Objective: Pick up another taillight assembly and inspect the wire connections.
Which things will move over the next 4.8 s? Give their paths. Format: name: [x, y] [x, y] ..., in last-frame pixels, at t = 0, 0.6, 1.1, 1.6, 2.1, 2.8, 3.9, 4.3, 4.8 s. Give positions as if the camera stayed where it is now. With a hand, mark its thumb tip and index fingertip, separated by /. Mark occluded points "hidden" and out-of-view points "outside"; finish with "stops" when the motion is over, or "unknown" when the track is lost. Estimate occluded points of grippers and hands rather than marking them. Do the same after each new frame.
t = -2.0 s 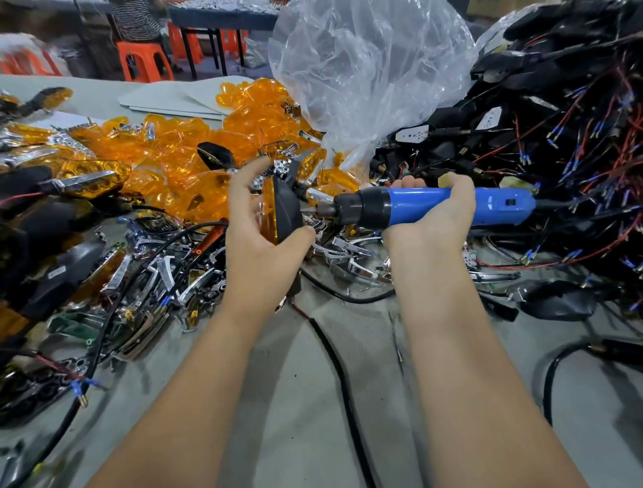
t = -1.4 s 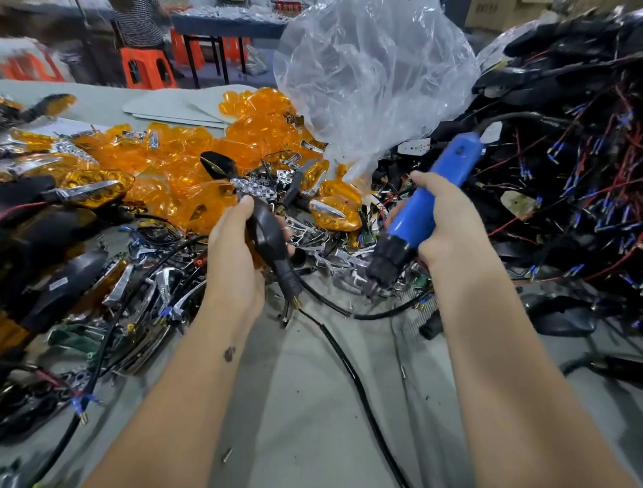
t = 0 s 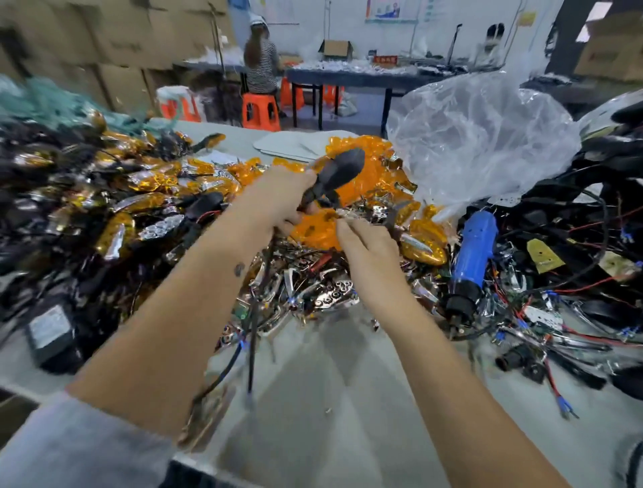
black taillight with amber lens: [332, 177] [224, 195] stops
black taillight housing with cable: hidden hidden hidden hidden hidden hidden outside [464, 215] [376, 237]
white LED board with yellow back: hidden hidden hidden hidden hidden hidden outside [524, 210] [388, 233]
left hand: [310, 171]/[311, 195] [314, 214]/[314, 206] [397, 256]/[409, 247] [495, 323]/[513, 314] [489, 310]/[519, 310] [448, 270]/[460, 267] [462, 283]/[466, 264] [474, 226]/[491, 223] [389, 238]/[388, 250]
right hand: [339, 221]/[325, 222] [368, 289]/[368, 276] [442, 260]/[433, 255] [602, 306]/outside [602, 264]/[605, 280] [517, 261]/[552, 245] outside [518, 257]/[518, 236] [410, 284]/[402, 286]

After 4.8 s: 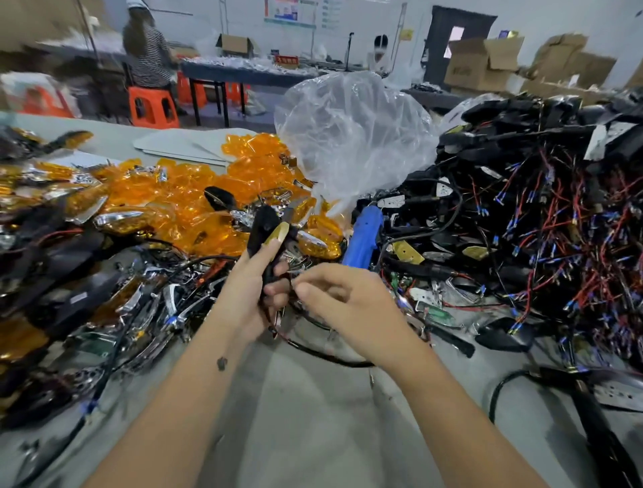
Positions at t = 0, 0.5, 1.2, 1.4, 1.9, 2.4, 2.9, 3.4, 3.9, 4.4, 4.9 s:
black taillight housing with cable: [265, 239] [284, 247] [298, 259] [292, 247] [204, 234] [213, 238] [238, 241] [260, 257] [271, 262] [270, 260] [286, 251]
white LED board with yellow back: [278, 233] [295, 251] [307, 254] [297, 244] [197, 223] [207, 229] [235, 232] [259, 252] [271, 257] [269, 252] [285, 245]
chrome multi-hole reflector: hidden hidden hidden hidden hidden [273, 209] [301, 223] [313, 245] [318, 250] [400, 218] [399, 218]
left hand: [280, 239]/[280, 252] [266, 234]/[313, 252] [311, 255]/[317, 251] [293, 246]/[301, 251] [201, 227]/[213, 226] [211, 233]/[218, 226] [237, 239]/[242, 230] [261, 237]/[272, 237] [272, 239]/[281, 237] [268, 235]/[280, 234] [289, 265]/[284, 231]
right hand: [297, 286]/[289, 289] [301, 240]/[294, 226] [307, 239]/[312, 233] [314, 229]/[327, 225] [293, 221]/[282, 214] [248, 238]/[256, 210] [301, 216]/[290, 222] [320, 242]/[297, 244] [312, 254]/[320, 248] [387, 228]/[394, 234] [397, 230]/[392, 230]

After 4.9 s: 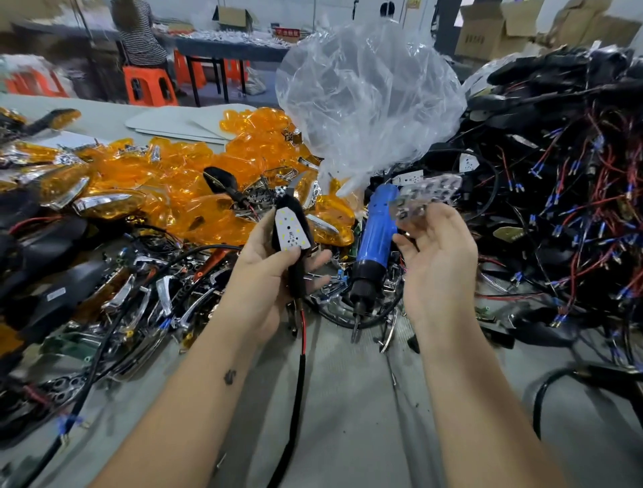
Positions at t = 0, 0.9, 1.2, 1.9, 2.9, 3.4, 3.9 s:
black taillight housing with cable: [292, 236] [311, 247] [318, 246] [307, 241] [306, 260] [311, 260] [309, 264]
chrome multi-hole reflector: [426, 194] [318, 235] [322, 234] [312, 228] [314, 253] [317, 253] [315, 260]
left hand: [296, 252]/[289, 213] [323, 290]/[323, 222] [313, 242]/[322, 217] [304, 233]/[312, 219] [298, 233]/[321, 221] [345, 289]/[323, 238] [330, 283]/[327, 232]
right hand: [423, 209]/[418, 209] [332, 235]/[326, 233] [333, 233]/[341, 227] [312, 240]/[328, 259] [312, 247]/[313, 229] [319, 245]/[325, 237] [334, 236]/[321, 231]

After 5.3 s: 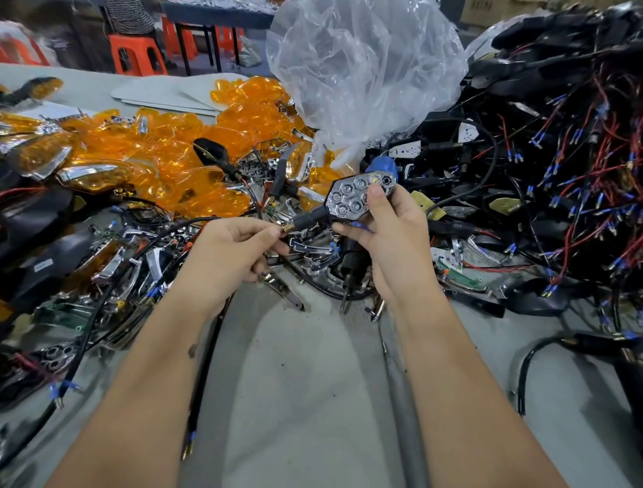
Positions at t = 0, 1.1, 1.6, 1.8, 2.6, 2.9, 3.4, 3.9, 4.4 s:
black taillight housing with cable: [346, 202] [356, 200] [356, 201] [360, 201] [364, 203] [343, 207] [324, 214] [322, 212] [316, 211]
chrome multi-hole reflector: [360, 195] [372, 193] [371, 194] [376, 193] [379, 194] [351, 192] [322, 200] [322, 198] [316, 199]
left hand: [271, 227]/[284, 232] [277, 225]/[288, 233] [284, 228]/[291, 247] [287, 223]/[295, 246] [278, 244]/[296, 213] [279, 229]/[303, 218] [299, 209]/[305, 174] [301, 212]/[307, 169] [291, 200]/[309, 169]
right hand: [370, 187]/[358, 182] [349, 197]/[361, 188] [345, 199]/[359, 186] [349, 196]/[364, 183] [351, 198]/[366, 187] [332, 200]/[334, 196] [313, 211]/[318, 171] [311, 212]/[314, 170] [300, 218]/[315, 159]

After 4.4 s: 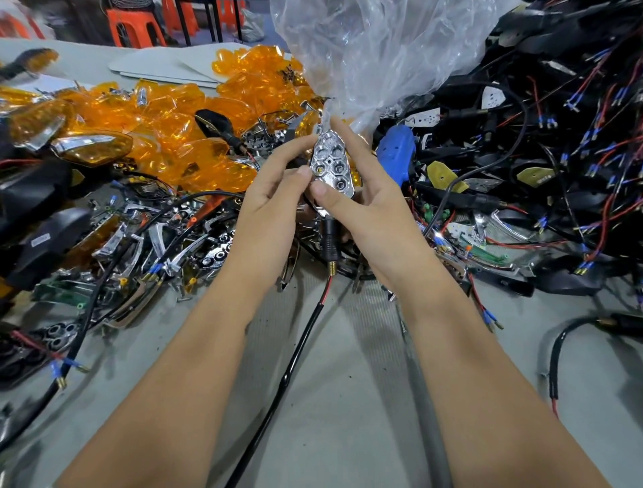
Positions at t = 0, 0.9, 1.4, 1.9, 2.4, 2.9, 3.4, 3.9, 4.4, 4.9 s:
black taillight housing with cable: [331, 181] [319, 190] [274, 174] [260, 166] [304, 189] [308, 187] [306, 182] [313, 183] [324, 194] [324, 198]
chrome multi-hole reflector: [331, 167] [320, 174] [266, 159] [243, 154] [290, 182] [293, 181] [290, 175] [300, 176] [312, 190] [311, 197]
left hand: [303, 168]/[324, 134] [313, 164]/[327, 154] [266, 151]/[276, 146] [246, 144]/[245, 148] [296, 182]/[287, 163] [304, 183]/[286, 160] [301, 174]/[288, 171] [310, 178]/[272, 164] [323, 212]/[319, 164] [321, 225]/[316, 176]
right hand: [314, 189]/[329, 124] [305, 190]/[315, 147] [290, 237]/[304, 207] [323, 208]/[317, 219] [374, 214]/[374, 220] [381, 210]/[381, 216] [384, 208]/[380, 215] [391, 203]/[390, 209] [406, 200]/[403, 204] [405, 210]/[397, 213]

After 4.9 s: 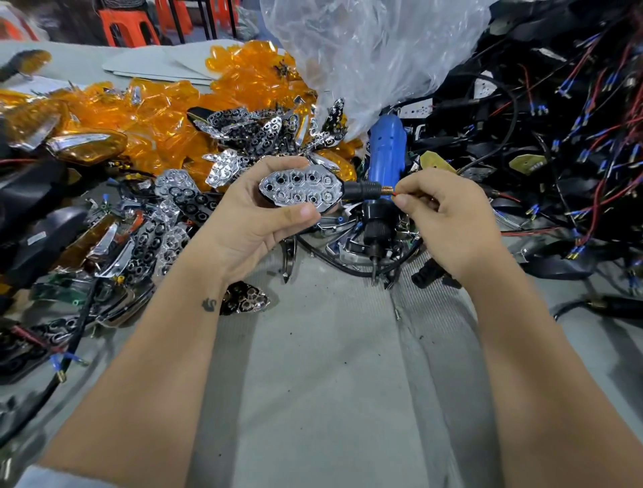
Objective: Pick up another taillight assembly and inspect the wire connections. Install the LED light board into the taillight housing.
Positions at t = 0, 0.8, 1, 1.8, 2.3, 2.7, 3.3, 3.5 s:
black taillight housing with cable: [315, 189] [275, 178] [273, 178] [286, 185] [306, 186] [312, 178] [308, 171] [306, 174]
white LED board with yellow back: hidden [266, 140] [275, 143] [297, 151] [323, 172] [327, 176] [328, 173] [333, 171]
chrome multi-hole reflector: [301, 188] [279, 154] [294, 164] [309, 178] [371, 191] [373, 201] [377, 217] [378, 214]
left hand: [312, 215]/[307, 167] [262, 156]/[273, 139] [272, 158]/[275, 138] [285, 166]/[302, 157] [305, 175]/[319, 160] [304, 193]/[324, 171] [300, 177]/[300, 162] [286, 174]/[305, 184]
right hand: [396, 200]/[388, 203] [285, 266]/[273, 247] [290, 228]/[295, 238] [327, 165]/[330, 147] [367, 149]/[353, 139] [340, 157]/[335, 145] [345, 156]/[343, 159] [353, 153]/[354, 152]

